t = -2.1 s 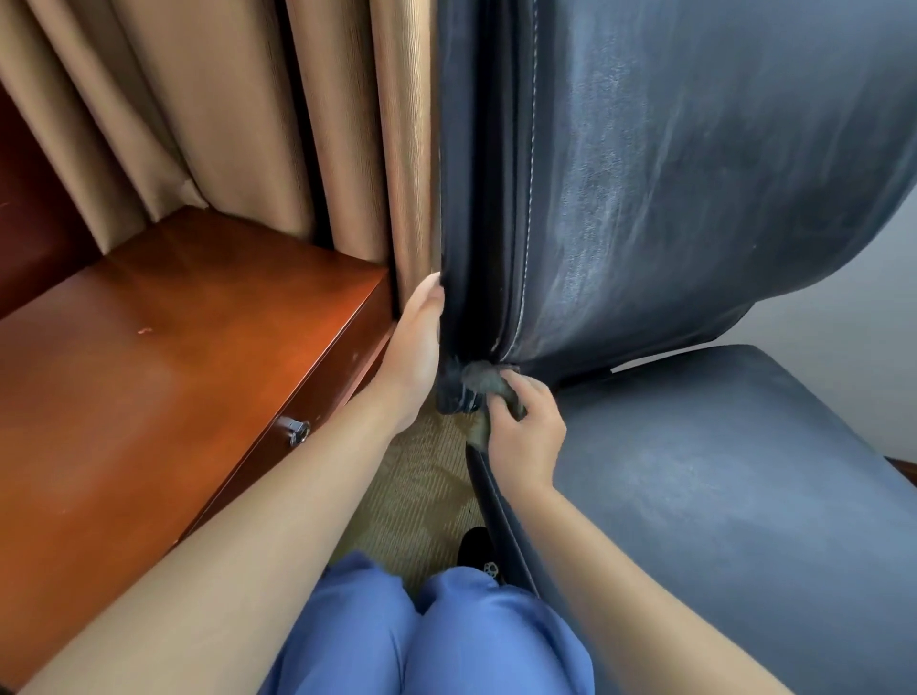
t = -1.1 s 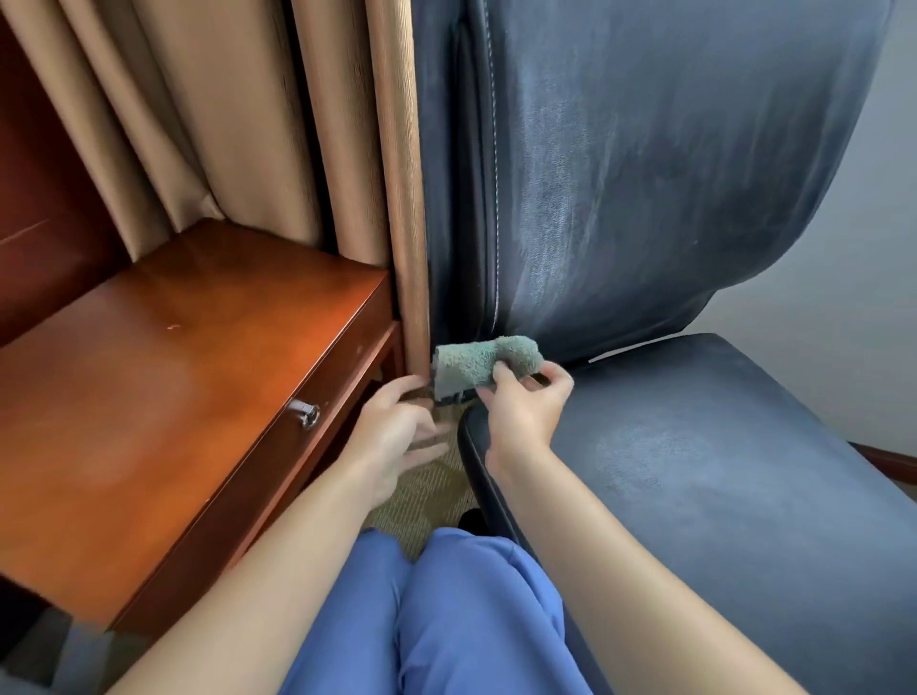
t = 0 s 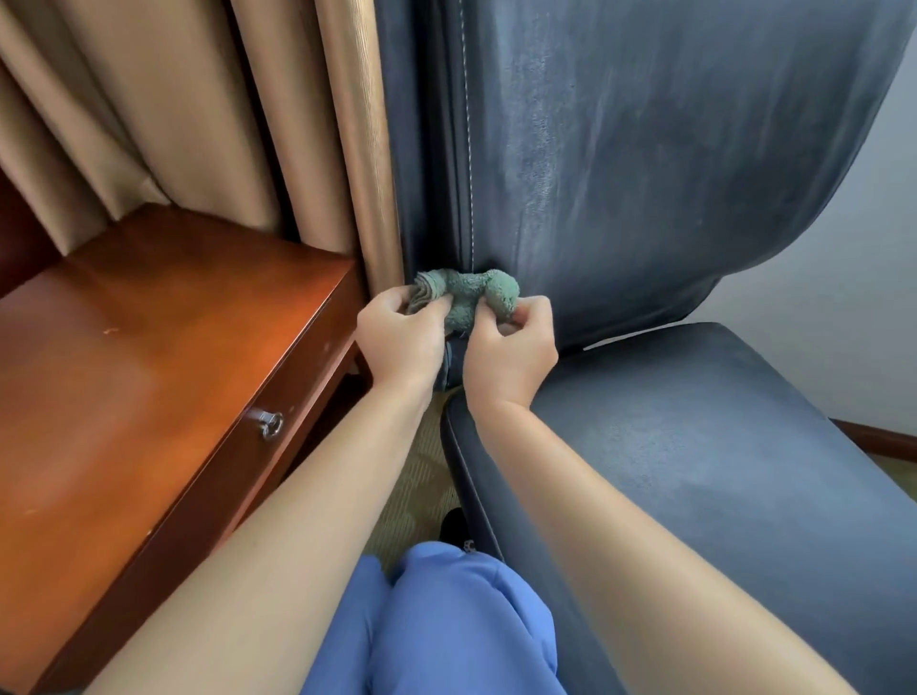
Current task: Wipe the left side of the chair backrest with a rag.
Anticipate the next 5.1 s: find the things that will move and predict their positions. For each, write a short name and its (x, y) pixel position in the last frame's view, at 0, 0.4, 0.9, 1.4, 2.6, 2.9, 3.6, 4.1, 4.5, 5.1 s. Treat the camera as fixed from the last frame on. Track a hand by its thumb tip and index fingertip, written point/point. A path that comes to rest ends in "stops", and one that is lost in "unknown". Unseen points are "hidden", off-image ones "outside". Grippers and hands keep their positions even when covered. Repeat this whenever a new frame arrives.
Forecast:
green rag: (464, 295) (442, 353) (448, 339) (474, 310) (473, 334) (471, 332) (441, 353) (440, 376) (425, 354) (430, 379)
left hand: (449, 293)/(442, 290) (423, 347)/(430, 340) (439, 322)/(444, 318) (452, 313)/(465, 294) (451, 328)/(453, 318) (449, 330)/(451, 317) (423, 357)/(431, 360) (428, 391)/(428, 386) (406, 348)/(413, 347) (415, 390)/(421, 396)
right hand: (488, 297)/(500, 316) (462, 356)/(466, 359) (466, 347)/(468, 348) (492, 317)/(497, 319) (482, 332)/(502, 332) (475, 333)/(488, 336) (452, 358)/(466, 356) (462, 378)/(475, 372) (441, 357)/(460, 365) (456, 379)/(462, 377)

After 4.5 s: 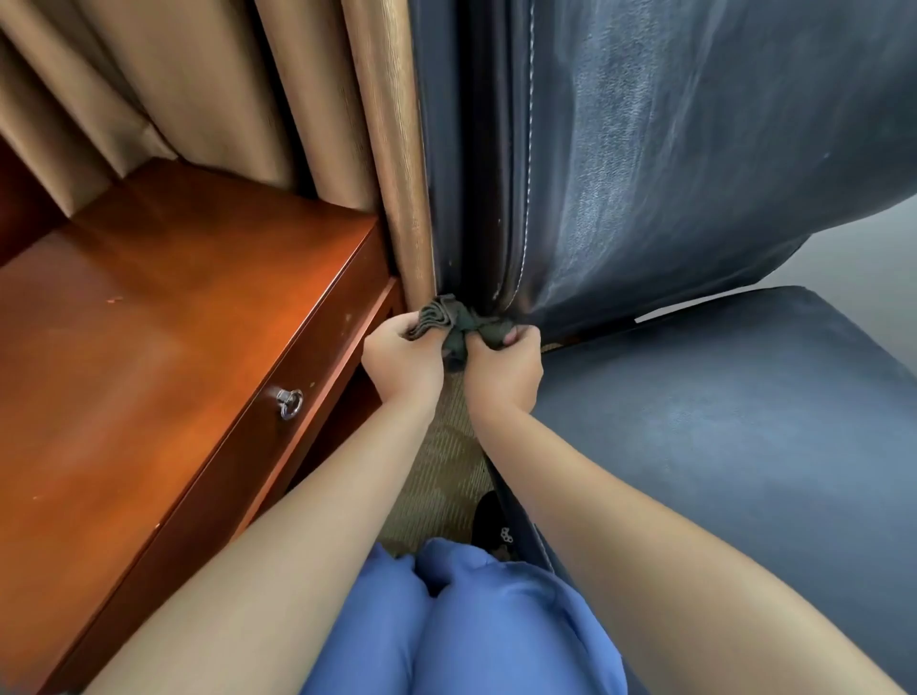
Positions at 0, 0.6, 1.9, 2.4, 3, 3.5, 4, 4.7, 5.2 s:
green rag: (458, 327) (463, 353) (465, 356) (474, 409) (479, 474) (471, 515) (493, 400) (460, 342) (466, 338)
left hand: (437, 319)/(445, 319) (446, 365)/(453, 373) (443, 367)/(442, 371) (474, 443)/(477, 423) (438, 461)/(444, 470) (416, 468)/(404, 478) (464, 425)/(449, 385) (438, 349)/(427, 337) (448, 348)/(445, 341)
right hand: (477, 330)/(500, 340) (493, 353)/(499, 351) (489, 352)/(499, 355) (492, 406)/(482, 412) (523, 454)/(531, 423) (493, 474)/(475, 473) (501, 387)/(514, 390) (487, 320)/(488, 337) (489, 312)/(498, 330)

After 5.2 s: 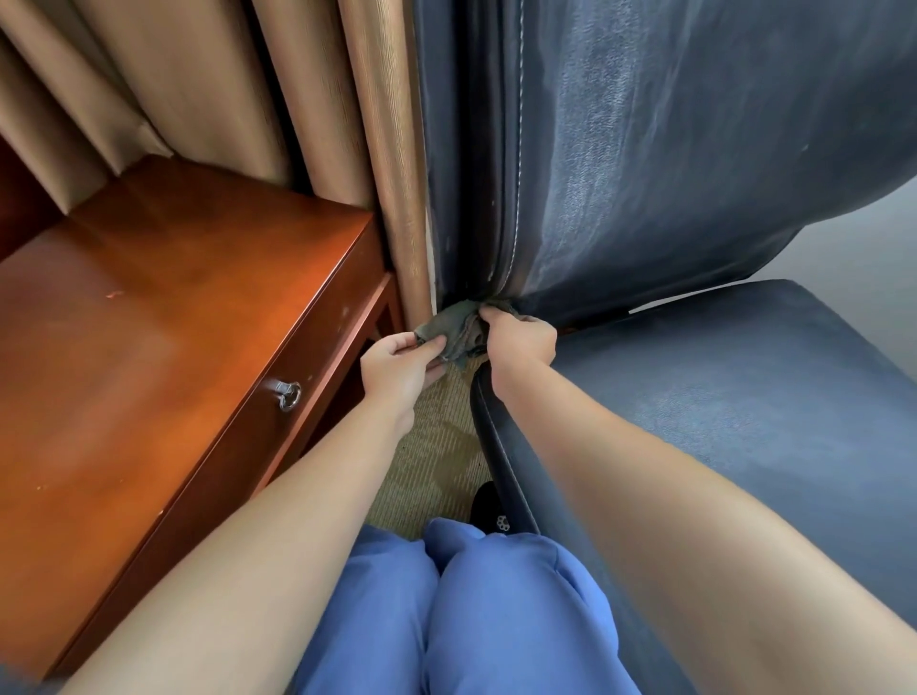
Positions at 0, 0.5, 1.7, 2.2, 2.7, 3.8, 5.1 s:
green rag: (460, 330) (471, 364) (472, 361) (479, 318) (524, 76) outside outside
left hand: (443, 339)/(440, 333) (456, 382)/(453, 379) (461, 370)/(453, 367) (454, 296)/(436, 288) (445, 60)/(403, 38) outside outside
right hand: (482, 304)/(491, 321) (482, 338)/(504, 351) (507, 335)/(519, 339) (540, 304)/(532, 320) (641, 24)/(649, 11) outside outside

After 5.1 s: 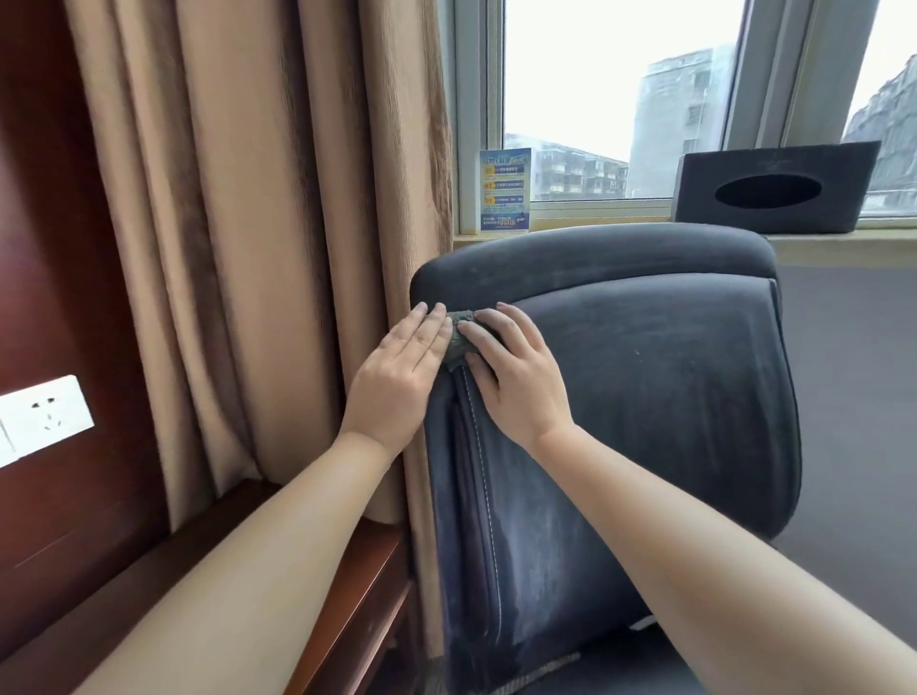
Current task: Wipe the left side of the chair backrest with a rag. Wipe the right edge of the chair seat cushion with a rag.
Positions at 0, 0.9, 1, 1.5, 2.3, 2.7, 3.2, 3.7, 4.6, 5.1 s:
green rag: (460, 335) (476, 458) (477, 468) (480, 344) (489, 458) (490, 503) (492, 545) (494, 577) outside outside
left hand: (420, 343)/(440, 315) (438, 480)/(452, 445) (436, 490)/(452, 458) (446, 364)/(460, 348) (455, 473)/(473, 458) (455, 523)/(474, 508) (460, 562)/(474, 552) (457, 585)/(470, 582) outside/(487, 678) outside
right hand: (478, 343)/(471, 322) (498, 476)/(480, 450) (505, 486)/(480, 461) (506, 360)/(489, 334) (518, 476)/(502, 445) (514, 520)/(505, 493) (510, 562)/(500, 535) (504, 593)/(490, 575) (537, 689)/(523, 674) outside

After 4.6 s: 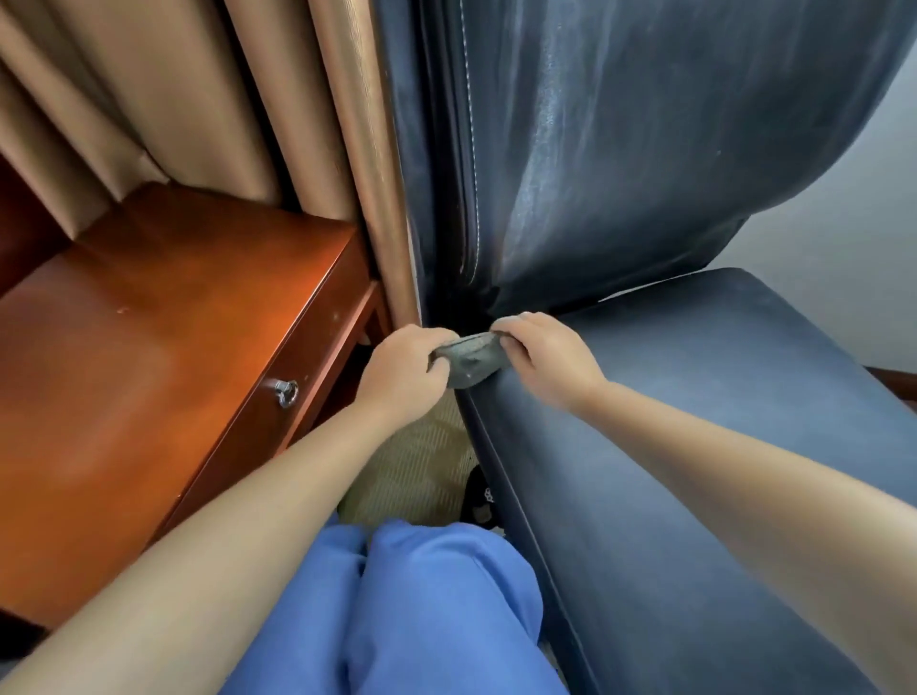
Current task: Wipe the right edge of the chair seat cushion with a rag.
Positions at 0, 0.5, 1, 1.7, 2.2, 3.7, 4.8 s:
green rag: (473, 358) (516, 442) (501, 424) (489, 376) (588, 550) (682, 640) (724, 688)
black leather office chair: (630, 284) (630, 284) (630, 284) (630, 284) (663, 309) (695, 334) (718, 341)
left hand: (439, 348)/(457, 329) (483, 434)/(502, 421) (445, 427)/(479, 399) (428, 367)/(436, 352) (529, 434)/(556, 437) (613, 512)/(615, 506) (600, 467)/(605, 483)
right hand: (508, 334)/(494, 326) (547, 436)/(555, 449) (498, 440)/(490, 384) (496, 390)/(490, 377) (607, 586)/(583, 541) (705, 669)/(669, 614) outside/(684, 652)

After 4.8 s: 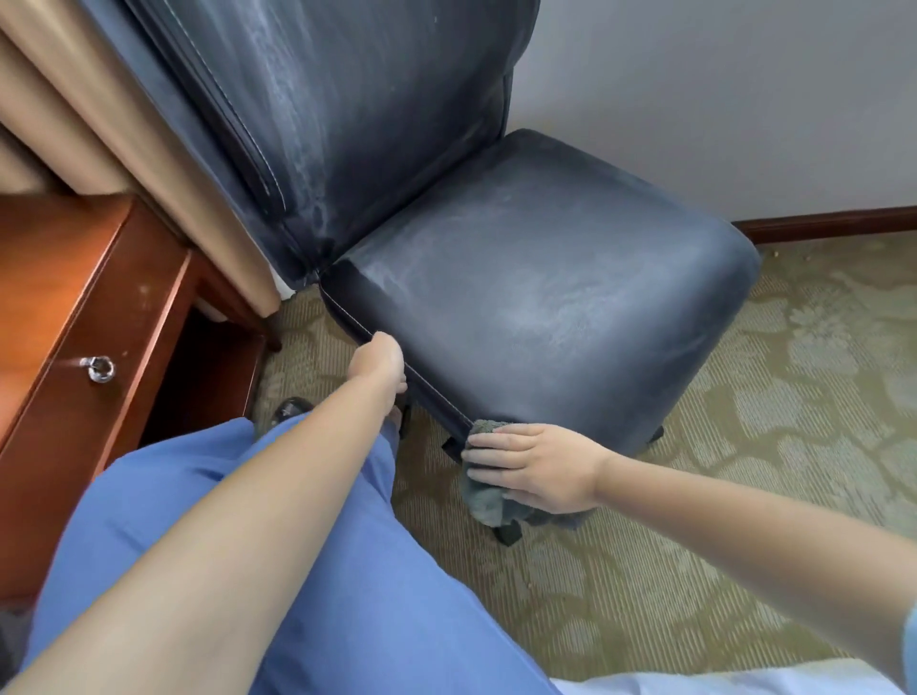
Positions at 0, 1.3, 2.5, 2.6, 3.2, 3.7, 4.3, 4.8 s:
green rag: (499, 477) (337, 278) (403, 309) (401, 307) (397, 306) stops
black leather office chair: (458, 215) (419, 177) (429, 190) (428, 189) (430, 187) (430, 197) stops
left hand: (382, 345)/(400, 360) (314, 305)/(312, 295) (372, 316)/(335, 303) (373, 314)/(335, 303) (378, 313)/(334, 299) (381, 314)/(352, 338) (381, 315)/(359, 335) (381, 326)/(363, 338)
right hand: (499, 485)/(474, 464) (340, 277)/(347, 259) (412, 306)/(417, 287) (410, 303)/(414, 284) (405, 300)/(407, 277) (408, 301)/(411, 279) (404, 298)/(409, 277) (400, 303)/(406, 282)

